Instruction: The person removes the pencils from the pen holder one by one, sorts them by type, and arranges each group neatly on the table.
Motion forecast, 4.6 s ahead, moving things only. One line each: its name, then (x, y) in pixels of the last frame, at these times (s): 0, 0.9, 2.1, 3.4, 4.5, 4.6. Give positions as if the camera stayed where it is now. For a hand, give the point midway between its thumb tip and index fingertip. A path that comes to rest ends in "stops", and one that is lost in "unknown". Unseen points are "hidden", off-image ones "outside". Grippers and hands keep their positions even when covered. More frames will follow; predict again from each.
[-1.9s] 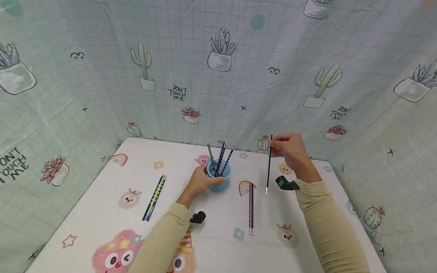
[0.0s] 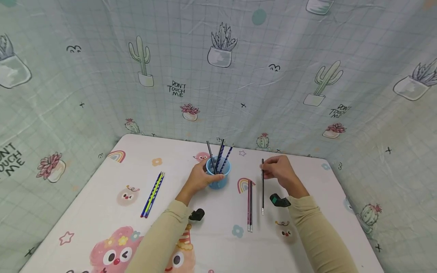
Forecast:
green and black striped pencil: (263, 187) (259, 195) (255, 203) stops
right hand: (260, 167) (257, 176) (253, 185) (252, 188) (235, 172) (232, 172)

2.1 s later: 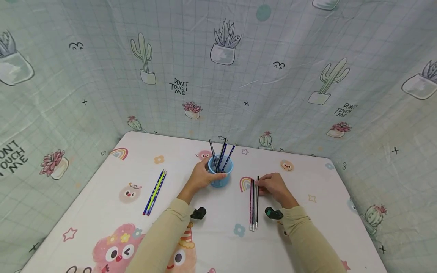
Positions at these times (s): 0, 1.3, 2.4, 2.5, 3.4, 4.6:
left hand: (218, 165) (218, 165) (219, 166) (219, 166) (221, 167) (226, 149)
right hand: (256, 184) (254, 187) (238, 171) (234, 171) (220, 171) (219, 173)

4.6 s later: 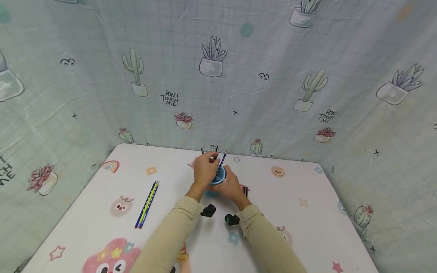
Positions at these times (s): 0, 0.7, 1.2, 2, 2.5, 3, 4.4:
blue pencil with white dots: (216, 160) (215, 160) (214, 159) (200, 153) (175, 151) (165, 160) (156, 190)
left hand: (217, 156) (214, 156) (211, 156) (192, 132) (171, 130) (165, 141) (161, 171)

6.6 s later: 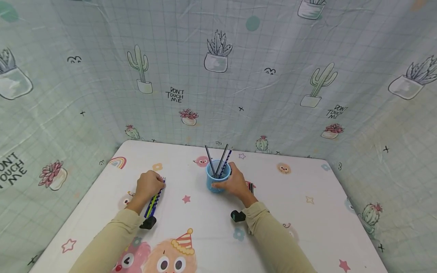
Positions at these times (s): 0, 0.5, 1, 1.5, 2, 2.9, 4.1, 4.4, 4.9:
silver and black striped pencil: (222, 159) (222, 159) (222, 159) (222, 159) (222, 159) (222, 159) (223, 157) (226, 150) (235, 145)
left hand: (161, 185) (161, 185) (176, 179) (202, 169) (215, 169) stops
right hand: (217, 175) (217, 176) (217, 176) (216, 175) (216, 175) (224, 169) (223, 142) (229, 132) (241, 121)

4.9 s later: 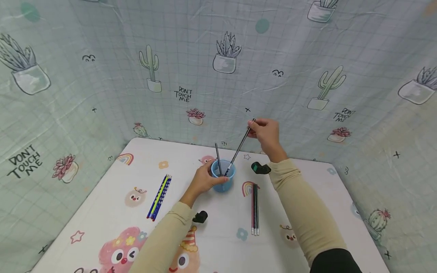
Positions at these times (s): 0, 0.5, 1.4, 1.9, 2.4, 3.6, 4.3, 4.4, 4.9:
silver and black striped pencil: (241, 145) (255, 152) (265, 170) (266, 179) (266, 188) (264, 203) (263, 206) stops
right hand: (247, 122) (256, 129) (261, 148) (262, 156) (262, 165) (261, 180) (259, 184) stops

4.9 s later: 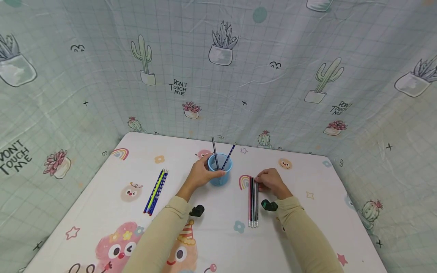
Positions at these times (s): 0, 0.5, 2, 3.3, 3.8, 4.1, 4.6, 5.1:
right hand: (255, 180) (254, 180) (256, 178) (247, 171) (241, 169) (235, 167) (221, 168) (218, 168)

